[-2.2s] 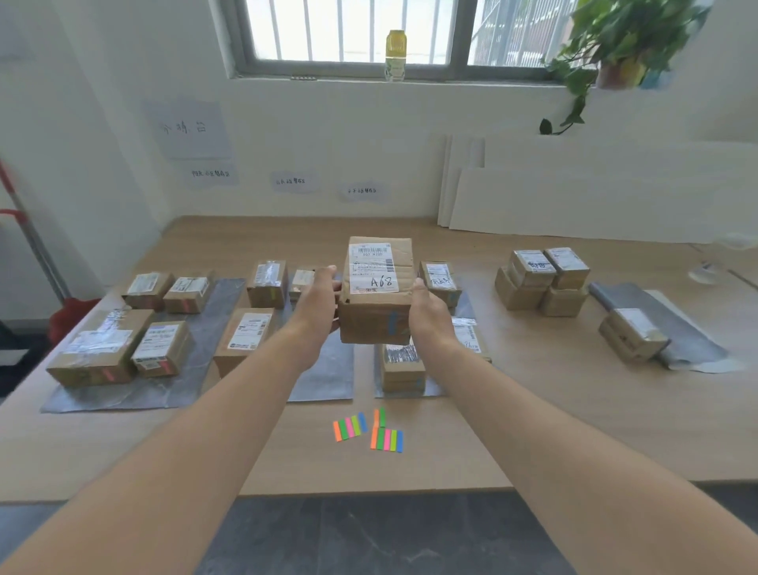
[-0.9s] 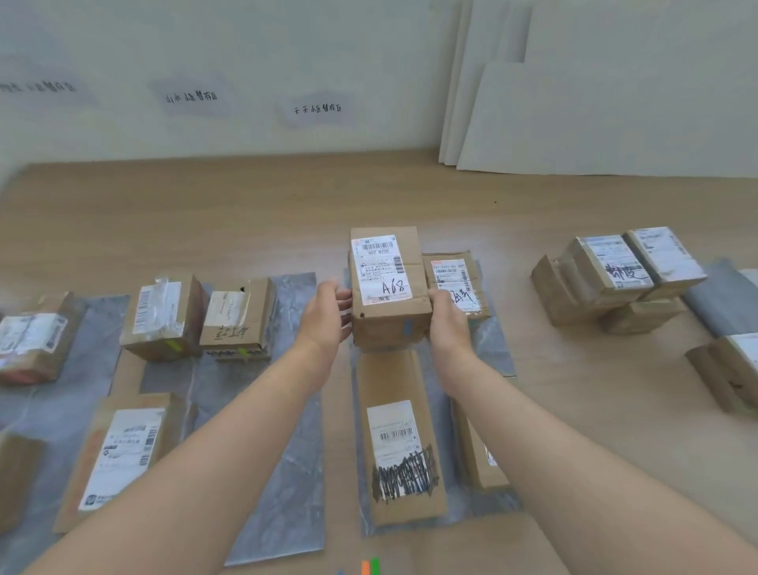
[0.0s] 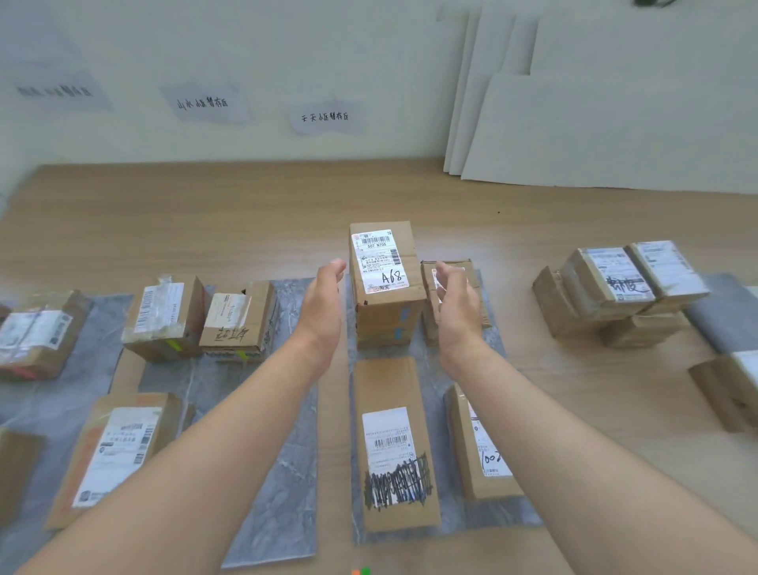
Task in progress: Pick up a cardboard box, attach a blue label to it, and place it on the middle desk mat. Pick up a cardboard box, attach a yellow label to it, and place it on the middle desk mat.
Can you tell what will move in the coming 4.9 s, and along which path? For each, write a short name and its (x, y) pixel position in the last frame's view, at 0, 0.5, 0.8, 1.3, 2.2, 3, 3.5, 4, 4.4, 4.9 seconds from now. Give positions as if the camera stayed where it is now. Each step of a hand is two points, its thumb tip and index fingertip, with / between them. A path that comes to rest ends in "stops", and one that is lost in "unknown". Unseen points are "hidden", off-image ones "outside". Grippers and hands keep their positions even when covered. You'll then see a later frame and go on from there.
small cardboard box with bold black handwriting: (609, 282) (609, 282) (609, 282) (609, 282) (609, 282) (619, 283) (662, 272) (740, 247) outside (644, 302)
left hand: (342, 259)/(355, 260) (445, 234)/(435, 224) (694, 301)/(610, 253) outside (742, 267)/outside (639, 271)/(633, 275) (695, 256)/(695, 278) outside outside outside
right hand: (442, 273)/(434, 288) (570, 262)/(527, 243) outside/(743, 285) outside outside/(744, 295) (694, 281)/(704, 295) outside outside outside outside

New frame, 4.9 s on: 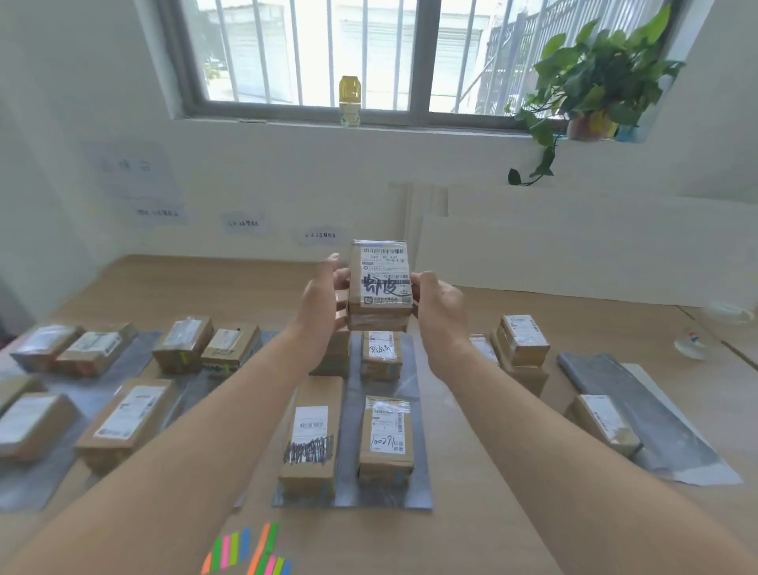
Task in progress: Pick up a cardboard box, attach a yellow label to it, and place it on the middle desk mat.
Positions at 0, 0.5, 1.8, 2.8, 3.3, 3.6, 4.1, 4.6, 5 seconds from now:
small cardboard box with bold black handwriting: (380, 285) (273, 321) (100, 362) (59, 490) (67, 563) (69, 572) (84, 565) stops
left hand: (337, 255)/(371, 274) (208, 301)/(252, 316) (22, 341)/(65, 355) (5, 459)/(37, 482) (21, 539)/(47, 556) (23, 553)/(42, 568) (49, 514)/(87, 506) (148, 528)/(173, 534) (180, 543)/(201, 552)
right hand: (420, 278)/(408, 300) (311, 310)/(303, 332) (143, 356)/(145, 372) (76, 490)/(86, 505) (81, 560)/outside (85, 570)/outside (145, 565)/(151, 551) (217, 555)/(219, 544) (230, 565)/(233, 540)

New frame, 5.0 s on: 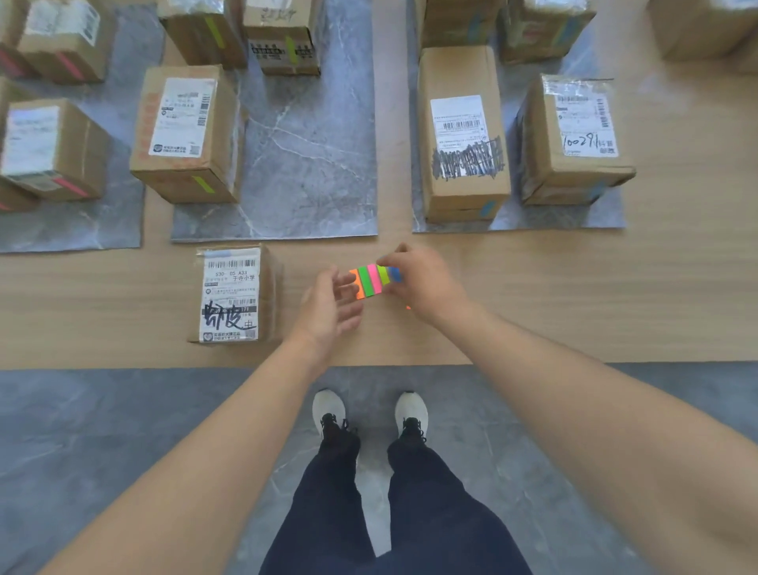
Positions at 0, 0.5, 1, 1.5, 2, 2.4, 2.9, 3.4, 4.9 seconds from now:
yellow sticky label: (384, 275) (384, 275) (384, 275) (384, 275) (384, 275) (382, 278) (365, 241) (307, 283) (243, 357)
left hand: (334, 270)/(360, 278) (349, 288)/(364, 281) (352, 309)/(358, 308) (358, 318)/(378, 291) (357, 319)/(376, 289) (359, 317)/(379, 285) (346, 247)/(358, 251) (298, 289)/(295, 288) (237, 347)/(238, 348)
right hand: (388, 289)/(381, 266) (391, 280)/(382, 268) (389, 276)/(382, 271) (391, 267)/(377, 266) (393, 290)/(379, 276) (386, 265)/(384, 267) (377, 257)/(374, 249) (326, 298)/(318, 294) (246, 335)/(254, 343)

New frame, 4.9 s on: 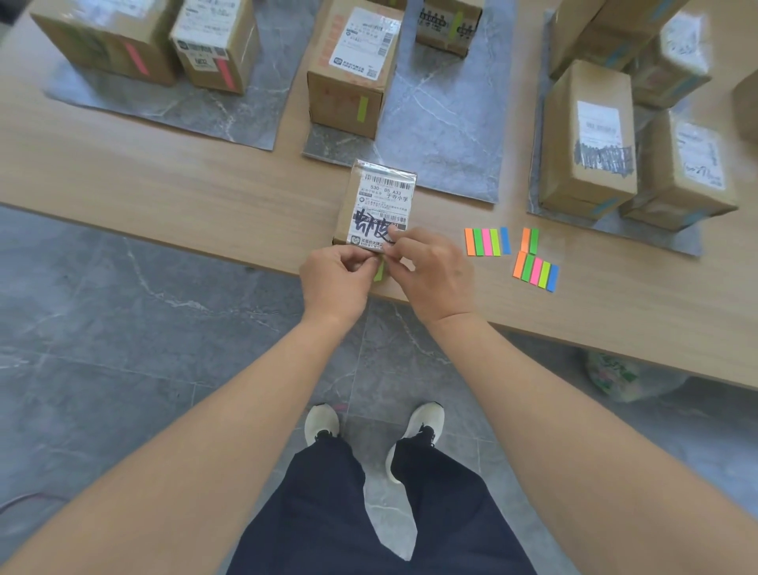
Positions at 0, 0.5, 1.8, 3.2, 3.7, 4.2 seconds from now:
small cardboard box with bold black handwriting: (377, 213) (377, 213) outside (460, 40) (447, 83) (441, 94)
yellow sticky label: (379, 269) (388, 263) (552, 43) (466, 82) (449, 118) (446, 126)
left hand: (378, 257)/(379, 258) (317, 240)/(322, 245) outside outside (448, 9)/(455, 50) outside/(441, 18)
right hand: (392, 247)/(395, 258) (393, 259)/(395, 254) outside (512, 16)/(490, 35) (486, 64)/(475, 75) (512, 10)/(496, 35)

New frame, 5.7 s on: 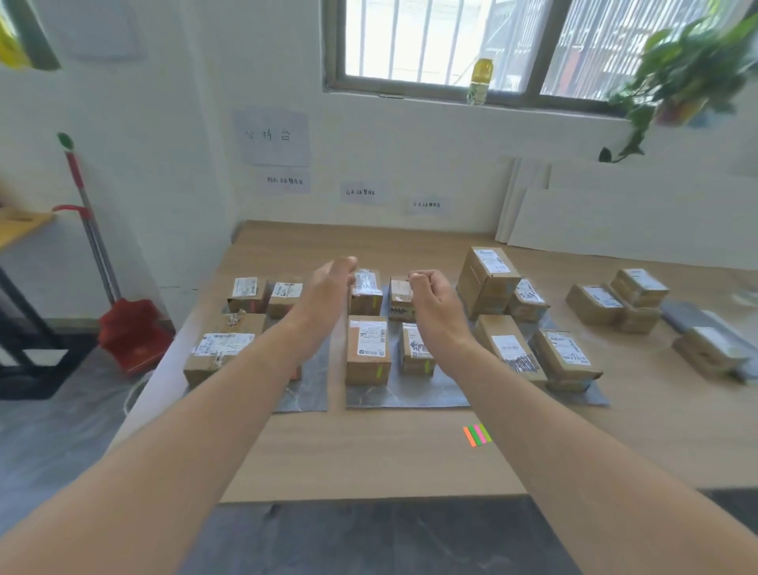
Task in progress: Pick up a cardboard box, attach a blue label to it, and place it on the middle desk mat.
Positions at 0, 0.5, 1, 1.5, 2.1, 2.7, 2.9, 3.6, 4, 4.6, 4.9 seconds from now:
small cardboard box with torn tape: (712, 351) (712, 351) (712, 351) (712, 351) (712, 351) (712, 351) (712, 351) (706, 341) (733, 313) outside (750, 285)
left hand: (352, 259)/(360, 266) (554, 289)/(541, 297) (749, 317)/(728, 321) outside/(752, 309) outside outside/(753, 332) (740, 327)/(732, 338) (715, 325)/(734, 330) (750, 298)/outside outside outside
right hand: (417, 274)/(407, 279) (606, 319)/(592, 330) outside outside outside outside outside/(755, 339) (737, 337)/(725, 341) outside/(757, 314) outside outside

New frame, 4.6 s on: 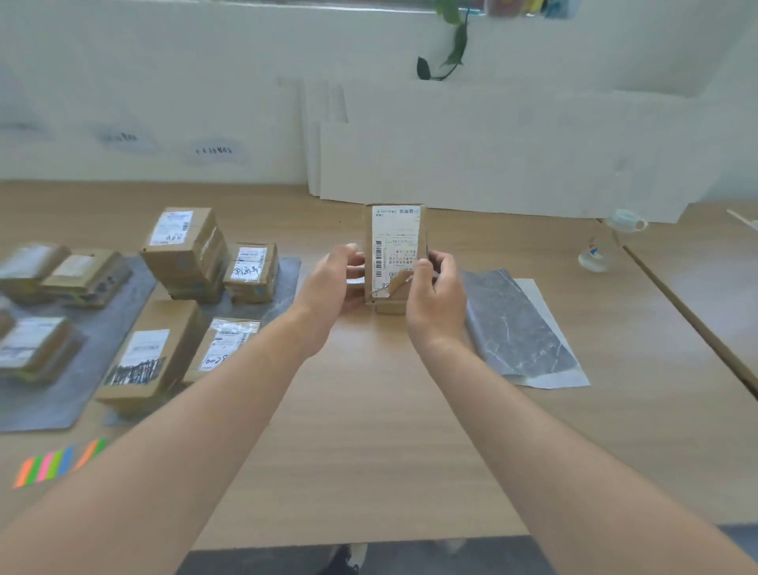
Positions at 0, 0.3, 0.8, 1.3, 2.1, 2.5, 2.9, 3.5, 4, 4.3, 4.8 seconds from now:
small cardboard box with torn tape: (396, 255) (340, 269) (180, 288) (40, 313) outside outside outside outside stops
left hand: (355, 247)/(378, 264) (287, 265)/(311, 274) (89, 290)/(135, 298) outside outside outside outside outside outside outside outside/(19, 447)
right hand: (421, 262)/(416, 258) (366, 280)/(362, 274) (201, 295)/(198, 291) (55, 310)/(61, 310) outside outside outside outside outside (46, 473)/(46, 457) (65, 473)/(64, 460)

